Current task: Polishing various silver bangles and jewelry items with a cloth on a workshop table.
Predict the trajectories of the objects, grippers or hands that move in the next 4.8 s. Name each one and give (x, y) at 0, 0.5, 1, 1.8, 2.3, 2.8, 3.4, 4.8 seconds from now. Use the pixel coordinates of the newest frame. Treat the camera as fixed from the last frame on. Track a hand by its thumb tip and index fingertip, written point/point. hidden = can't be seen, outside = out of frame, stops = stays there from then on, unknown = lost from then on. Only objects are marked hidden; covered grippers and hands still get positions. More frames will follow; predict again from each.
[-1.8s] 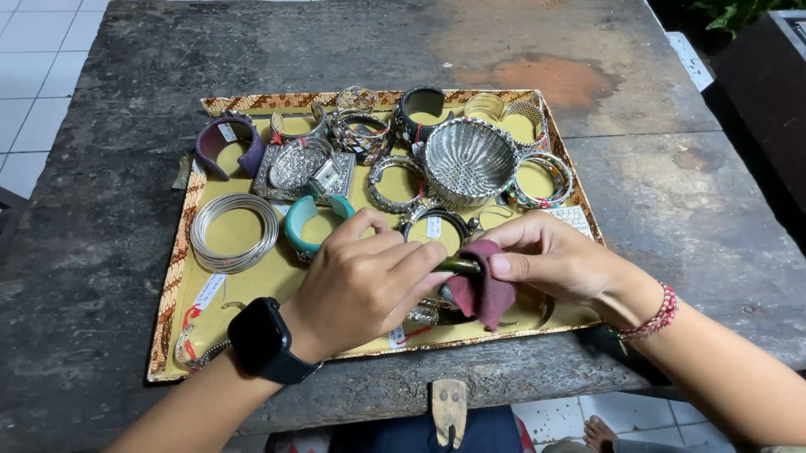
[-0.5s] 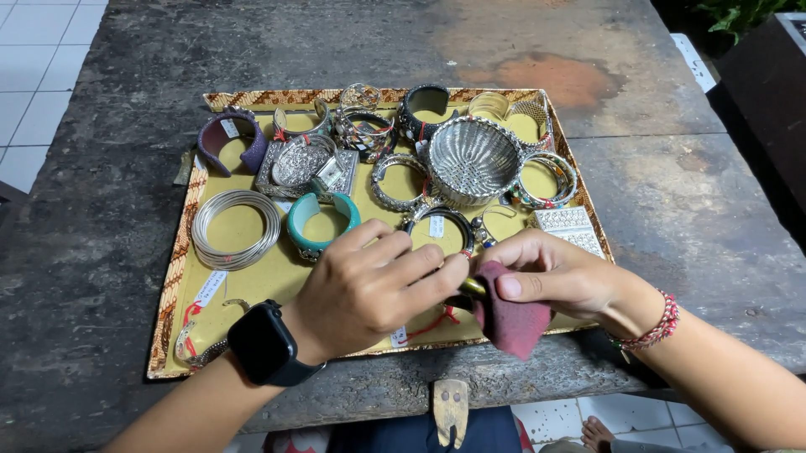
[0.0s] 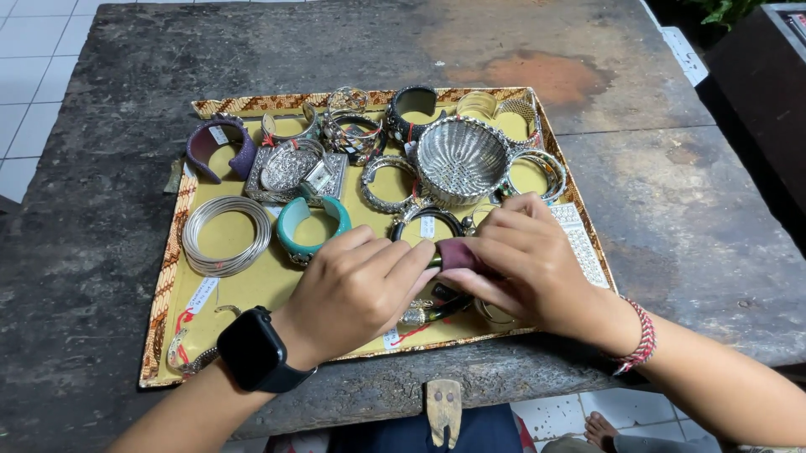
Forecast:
maroon polishing cloth: (457, 257) (479, 311) (464, 252) (478, 294) (468, 270) (461, 281) (454, 254) (455, 250)
left hand: (435, 264)/(429, 249) (445, 281)/(440, 263) (437, 259)/(434, 236) (439, 267)/(453, 245) (434, 260)/(446, 227) (431, 259)/(448, 243) (430, 254)/(434, 227) (433, 252)/(425, 234)
right hand: (445, 272)/(463, 252) (461, 276)/(513, 288) (457, 273)/(449, 265) (472, 263)/(459, 298) (472, 264)/(465, 278) (455, 272)/(461, 288) (453, 266)/(442, 265) (451, 263)/(435, 262)

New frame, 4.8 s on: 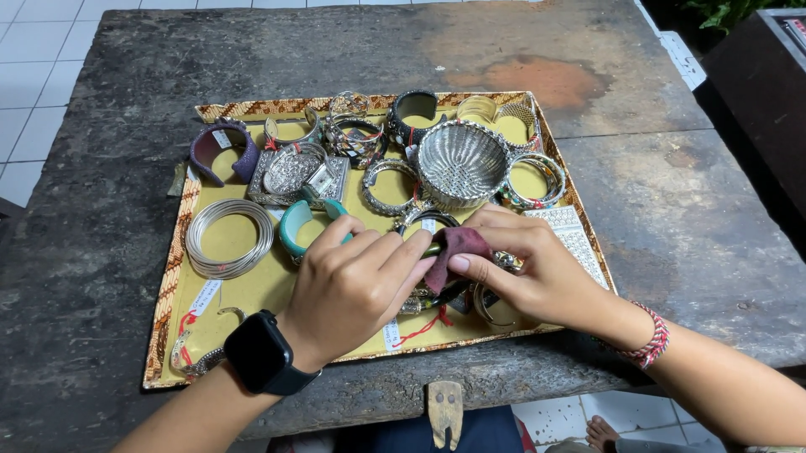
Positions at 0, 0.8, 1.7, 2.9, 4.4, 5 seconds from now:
maroon polishing cloth: (456, 252) (454, 261) (460, 268) (460, 279) (464, 282) (472, 288)
left hand: (434, 253)/(427, 236) (436, 254)/(429, 232) (438, 254)/(425, 237) (439, 261)/(428, 246) (436, 267)/(430, 248) (441, 270)/(429, 250)
right hand: (452, 264)/(436, 263) (473, 240)/(446, 267) (466, 247)/(461, 261) (463, 254)/(485, 277) (466, 256)/(501, 280) (469, 255)/(483, 284)

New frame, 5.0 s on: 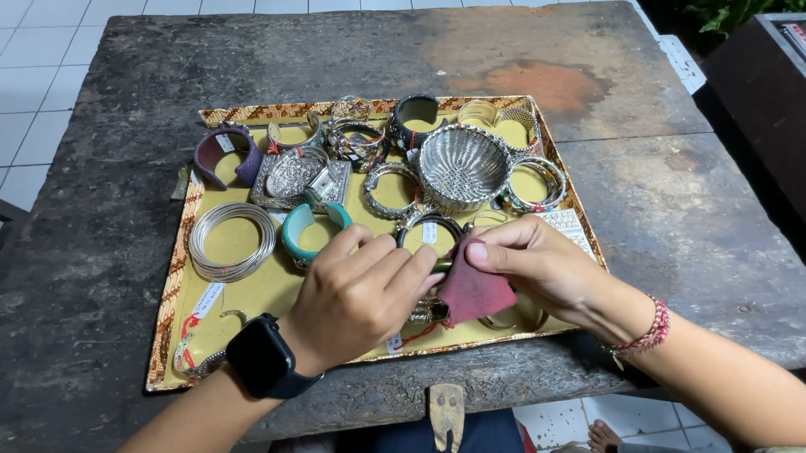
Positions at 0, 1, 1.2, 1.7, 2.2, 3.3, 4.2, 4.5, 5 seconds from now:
maroon polishing cloth: (474, 288) (515, 199) (484, 224) (459, 244) (464, 235) (486, 247) (478, 245) (497, 207) (503, 190)
dark green bangle with ornate silver ends: (438, 277) (433, 255) (429, 257) (421, 246) (426, 228) (436, 227) (439, 224) (441, 214) (429, 216)
left hand: (443, 270)/(431, 250) (407, 236)/(398, 221) (414, 239)/(403, 222) (399, 226)/(390, 214) (412, 226)/(393, 186) (436, 278)/(442, 273) (432, 293)/(423, 293) (408, 254)/(434, 232) (395, 231)/(410, 263)
right hand: (471, 255)/(484, 284) (542, 186)/(522, 171) (501, 211)/(472, 204) (474, 240)/(454, 215) (480, 230)/(465, 240) (506, 247)/(484, 231) (499, 244)/(481, 230) (508, 209)/(492, 198) (515, 207)/(495, 172)

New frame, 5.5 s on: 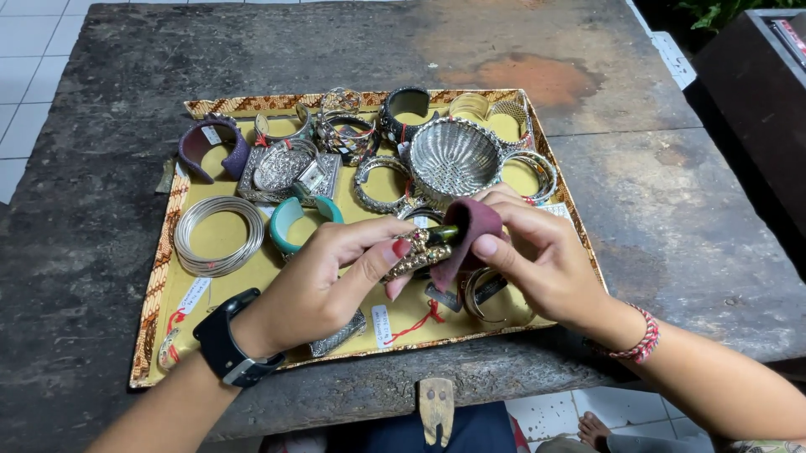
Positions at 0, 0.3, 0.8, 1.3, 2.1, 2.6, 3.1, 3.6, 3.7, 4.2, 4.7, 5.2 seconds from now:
maroon polishing cloth: (466, 235) (480, 253) (453, 271) (451, 275) (447, 265) (444, 273) (446, 267) (445, 268) (445, 271) (452, 278) (459, 215) (467, 219)
dark green bangle with ornate silver ends: (426, 248) (433, 265) (426, 271) (421, 283) (419, 279) (416, 280) (409, 270) (404, 284) (404, 286) (407, 291) (411, 243) (418, 270)
left hand: (400, 249)/(425, 250) (413, 269)/(434, 258) (423, 277)/(433, 284) (424, 266)/(410, 304) (425, 262)/(417, 304) (424, 263)/(420, 301) (421, 269)/(408, 302) (411, 298)/(423, 313) (402, 300)/(426, 303) (405, 310)/(409, 318) (405, 277)/(429, 240) (416, 291)/(415, 295)
right hand: (480, 243)/(456, 232) (483, 232)/(499, 268) (453, 289)/(449, 277) (449, 304)/(441, 258) (441, 286)/(434, 255) (429, 294)/(444, 270) (423, 287)/(431, 259) (437, 294)/(430, 256) (435, 298)/(425, 258) (426, 305)/(453, 278) (457, 230)/(438, 201) (481, 215)/(464, 208)

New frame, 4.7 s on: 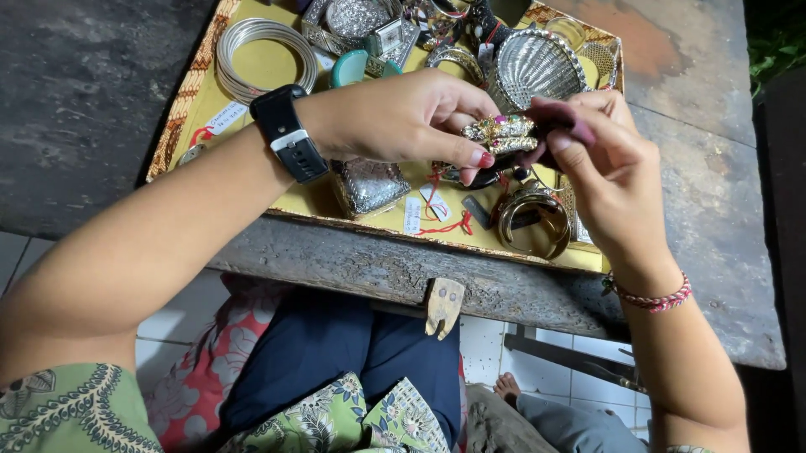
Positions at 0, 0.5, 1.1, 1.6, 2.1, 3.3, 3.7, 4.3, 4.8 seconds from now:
maroon polishing cloth: (558, 125) (563, 132) (561, 164) (529, 185) (497, 181) (491, 204) (530, 181) (487, 191) (483, 220)
dark green bangle with ornate silver ends: (500, 136) (498, 165) (486, 183) (480, 186) (474, 191) (469, 196) (477, 203) (463, 193) (464, 202)
left hand: (488, 166)/(512, 142) (491, 185)/(482, 191) (487, 201)/(484, 200) (481, 200)/(469, 200) (484, 209)/(467, 214) (477, 221)/(464, 226) (475, 219)/(450, 224) (476, 216)/(443, 208) (470, 228)/(439, 224)
right hand: (553, 138)/(538, 105) (583, 132)/(564, 121) (563, 140)/(553, 137) (528, 168)/(526, 169) (492, 189)/(493, 171) (498, 192)/(500, 191) (549, 147)/(539, 143) (497, 195)/(496, 176) (498, 188)/(498, 194)

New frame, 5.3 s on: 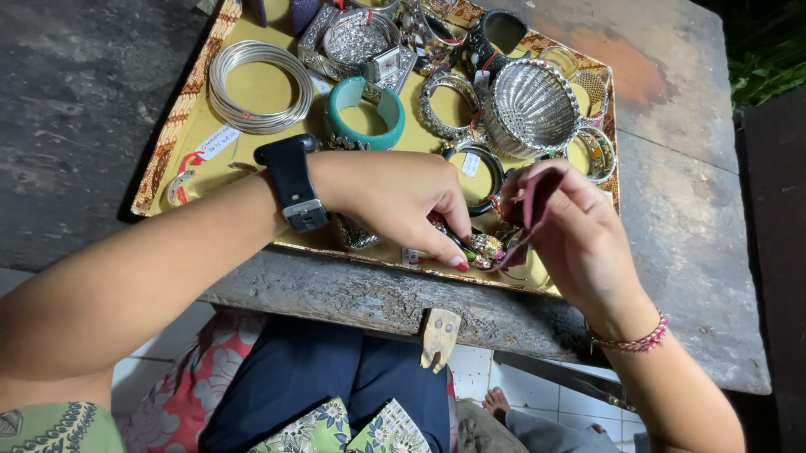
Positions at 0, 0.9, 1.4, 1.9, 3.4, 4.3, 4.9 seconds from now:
maroon polishing cloth: (530, 214) (526, 203) (531, 209) (536, 205) (525, 177) (509, 202) (514, 228)
dark green bangle with ornate silver ends: (469, 243) (483, 221) (494, 218) (500, 221) (494, 210) (496, 196) (498, 198)
left hand: (466, 265)/(415, 244) (483, 235)/(461, 246) (487, 232)/(464, 243) (483, 238)/(466, 255) (503, 203)/(484, 241) (502, 176)/(468, 220) (504, 184)/(492, 244)
right hand: (537, 191)/(527, 194) (528, 195)/(534, 193) (549, 192)/(529, 206) (563, 212)/(535, 209) (549, 201)/(555, 199) (520, 207)/(540, 200) (529, 211)/(544, 207)

